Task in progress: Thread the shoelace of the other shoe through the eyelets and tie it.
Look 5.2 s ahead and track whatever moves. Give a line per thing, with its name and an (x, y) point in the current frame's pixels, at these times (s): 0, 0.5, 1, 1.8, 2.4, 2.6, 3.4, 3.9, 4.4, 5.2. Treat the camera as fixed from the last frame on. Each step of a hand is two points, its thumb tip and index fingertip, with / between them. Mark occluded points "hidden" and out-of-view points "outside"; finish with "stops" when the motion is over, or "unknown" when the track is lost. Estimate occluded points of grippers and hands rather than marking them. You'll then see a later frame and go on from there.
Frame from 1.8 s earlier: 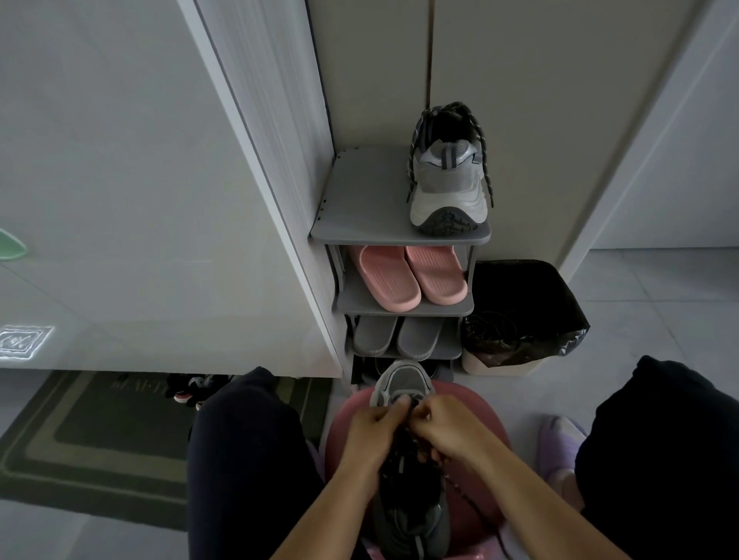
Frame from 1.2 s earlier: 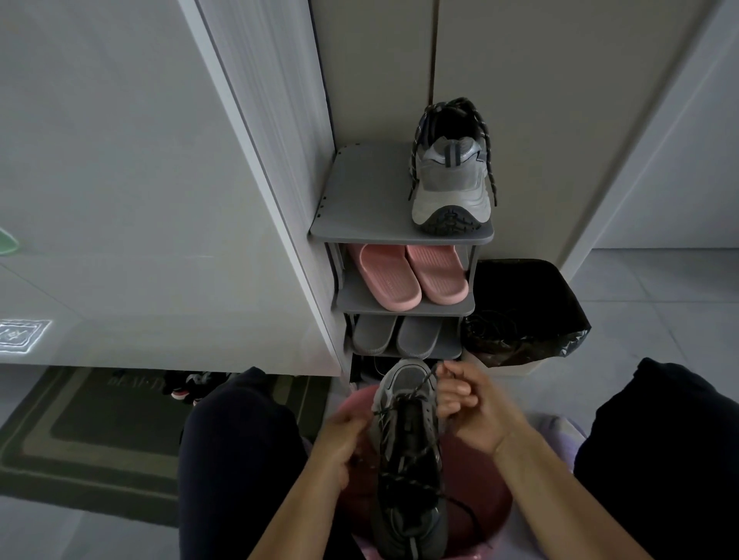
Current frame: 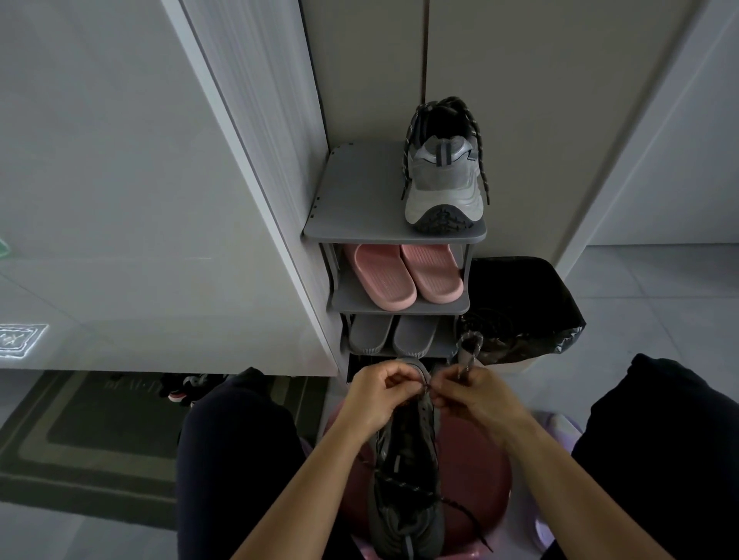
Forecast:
gray sneaker: (408, 468) (411, 471) (408, 466) (403, 461) (410, 460) (414, 465) (430, 464) (420, 472) (417, 461) (423, 465)
dark speckled shoelace: (425, 390) (424, 402) (421, 400) (403, 409) (408, 405) (425, 409) (422, 411) (406, 415) (409, 413) (412, 413)
left hand: (419, 384)/(419, 381) (415, 406)/(414, 393) (416, 400)/(416, 391) (391, 398)/(391, 404) (354, 375)/(343, 357) (420, 403)/(417, 388) (417, 405)/(409, 392) (400, 416)/(393, 419) (381, 425)/(383, 432) (400, 428)/(396, 417)
right hand: (430, 382)/(431, 384) (433, 401)/(436, 413) (415, 410)/(421, 416) (416, 419)/(424, 417) (421, 419)/(439, 414) (434, 428)/(446, 428) (429, 420)/(448, 433) (409, 423)/(419, 407) (438, 404)/(434, 414) (432, 416)/(434, 414)

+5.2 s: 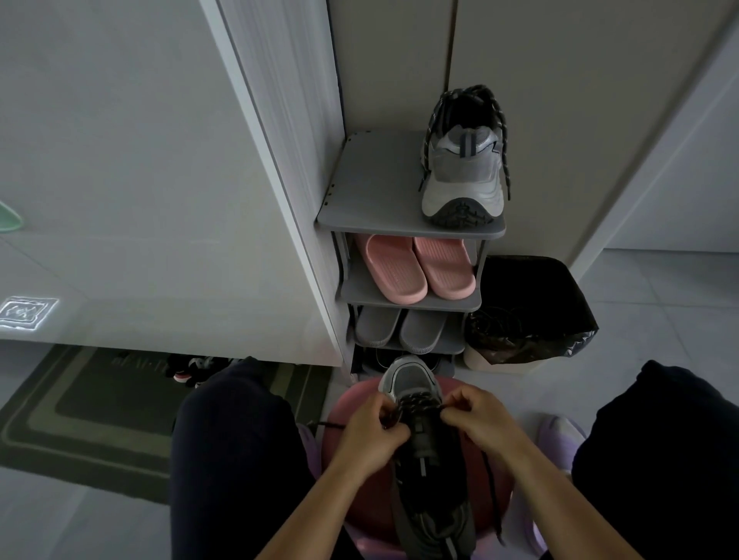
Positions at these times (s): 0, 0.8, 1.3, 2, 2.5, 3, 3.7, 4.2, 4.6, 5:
gray sneaker: (428, 462) (434, 476) (434, 476) (438, 469) (437, 470) (430, 463) (431, 461) (429, 465) (428, 462) (425, 468)
dark speckled shoelace: (418, 409) (413, 399) (451, 389) (433, 406) (438, 411) (414, 401) (422, 403) (421, 407) (419, 406) (402, 402)
left hand: (405, 422)/(402, 412) (475, 416)/(479, 417) (471, 343)/(475, 335) (432, 413)/(431, 397) (432, 411)/(432, 410) (278, 342)/(279, 337) (347, 373)/(345, 381) (400, 419)/(402, 408) (390, 410)/(393, 402) (384, 387)/(383, 381)
right hand: (438, 413)/(440, 411) (498, 328)/(498, 325) (451, 392)/(454, 405) (452, 412)/(453, 411) (433, 419)/(437, 417) (445, 427)/(426, 406) (451, 429)/(434, 396) (439, 425)/(434, 402) (438, 424)/(439, 410) (413, 414)/(407, 394)

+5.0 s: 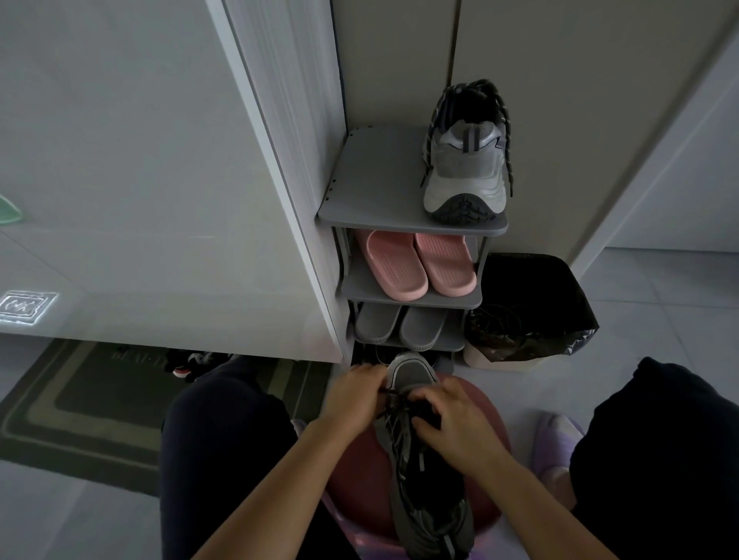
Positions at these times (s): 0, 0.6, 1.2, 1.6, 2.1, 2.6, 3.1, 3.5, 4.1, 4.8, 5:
gray sneaker: (425, 464) (424, 462) (427, 461) (426, 461) (426, 463) (427, 465) (427, 464) (427, 465) (428, 457) (433, 449) (436, 445)
dark speckled shoelace: (402, 398) (405, 396) (407, 393) (404, 401) (407, 404) (407, 404) (410, 404) (415, 404) (432, 403) (432, 404) (437, 399)
left hand: (384, 384)/(383, 377) (358, 344)/(364, 368) (401, 386)/(395, 376) (391, 412)/(392, 414) (388, 413)/(380, 404) (401, 416)/(393, 406) (399, 412)/(391, 404) (425, 423)/(408, 387) (418, 416)/(413, 394) (421, 426)/(411, 391) (429, 425)/(419, 392)
right hand: (413, 411)/(407, 391) (412, 412)/(422, 419) (405, 410)/(404, 417) (402, 420)/(405, 429) (411, 427)/(404, 418) (411, 425)/(402, 418) (413, 417)/(409, 414) (426, 403)/(426, 411) (523, 385)/(523, 384) (471, 411)/(473, 415) (477, 415)/(477, 418)

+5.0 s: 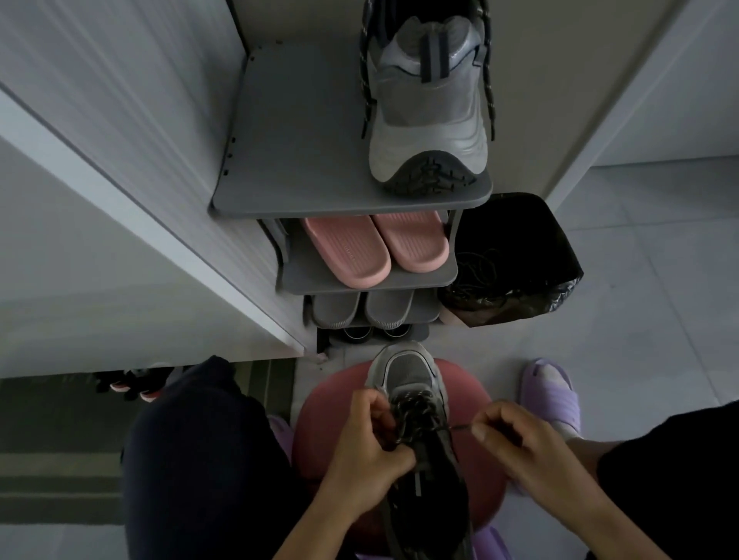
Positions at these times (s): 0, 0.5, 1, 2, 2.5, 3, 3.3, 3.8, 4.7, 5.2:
gray sneaker: (424, 462) (419, 463) (419, 463) (435, 475) (435, 489) (418, 471) (423, 480) (424, 484) stops
dark speckled shoelace: (419, 416) (411, 409) (414, 409) (420, 408) (425, 408) (403, 417) (425, 422) (418, 416) (402, 412) (406, 405)
left hand: (413, 449)/(397, 411) (308, 417)/(313, 417) (344, 398)/(326, 380) (433, 452)/(437, 436) (437, 438)/(435, 436) (256, 414)/(261, 421) (398, 435)/(408, 400) (414, 471)/(400, 483) (336, 367)/(341, 381) (401, 422)/(408, 409)
right hand: (468, 429)/(469, 436) (489, 344)/(493, 375) (484, 413)/(474, 439) (447, 421)/(448, 435) (425, 439)/(438, 436) (444, 446)/(445, 426) (452, 456)/(449, 432) (432, 453)/(424, 444) (420, 428)/(412, 421) (392, 391)/(407, 411)

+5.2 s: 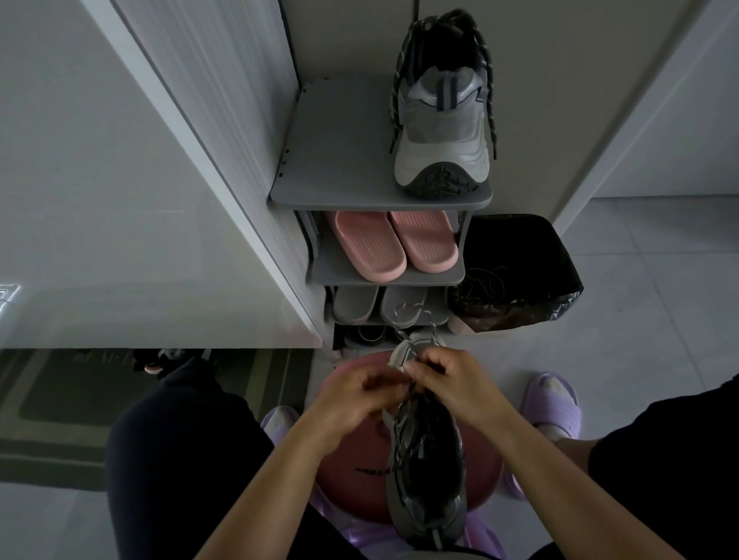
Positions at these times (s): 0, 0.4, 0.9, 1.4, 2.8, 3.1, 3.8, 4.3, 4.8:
gray sneaker: (425, 445) (424, 445) (424, 449) (429, 448) (433, 446) (432, 449) (436, 458) stops
dark speckled shoelace: (412, 375) (416, 391) (418, 389) (421, 390) (425, 387) (430, 391) stops
left hand: (407, 389)/(414, 379) (399, 410)/(396, 406) (407, 401)/(402, 404) (423, 400)/(414, 390) (422, 406)/(415, 387) (410, 402)/(402, 400) (418, 408)/(416, 403) (414, 409)/(413, 403) (414, 441)/(396, 392)
right hand: (401, 362)/(413, 380) (422, 395)/(424, 399) (409, 410)/(407, 396) (426, 416)/(435, 419) (439, 380)/(442, 392) (488, 376)/(478, 389) (441, 383)/(439, 395) (463, 373)/(467, 390) (460, 393)/(464, 399)

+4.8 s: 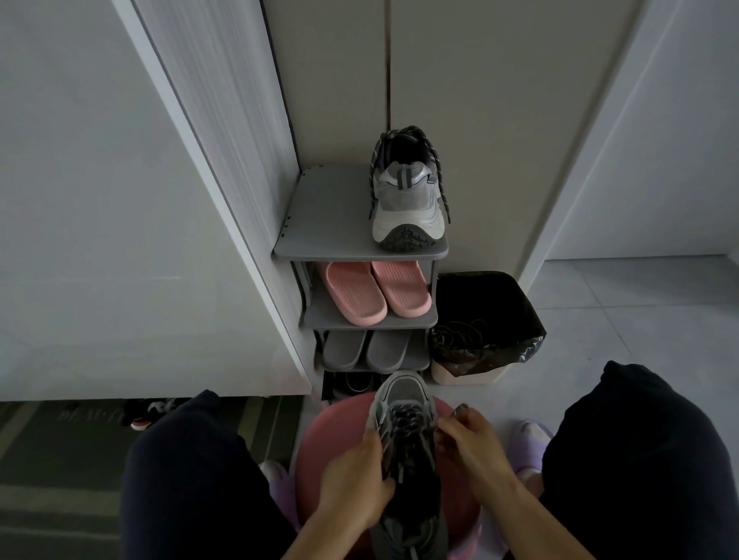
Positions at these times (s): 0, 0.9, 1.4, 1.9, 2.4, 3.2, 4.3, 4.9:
dark speckled shoelace: (408, 424) (407, 422) (414, 416) (440, 399) (446, 391) (423, 415) (417, 419) (415, 420)
left hand: (393, 465)/(377, 421) (391, 441)/(398, 441) (427, 434)/(447, 421) (442, 426)/(445, 427) (432, 407)/(435, 407) (423, 435)/(427, 426) (429, 451)/(423, 450) (414, 451)/(421, 447)
right hand: (435, 422)/(438, 426) (445, 430)/(441, 442) (434, 441)/(444, 445) (456, 381)/(445, 399) (441, 430)/(449, 441) (433, 442)/(438, 450) (436, 445)/(439, 448) (428, 441)/(440, 451)

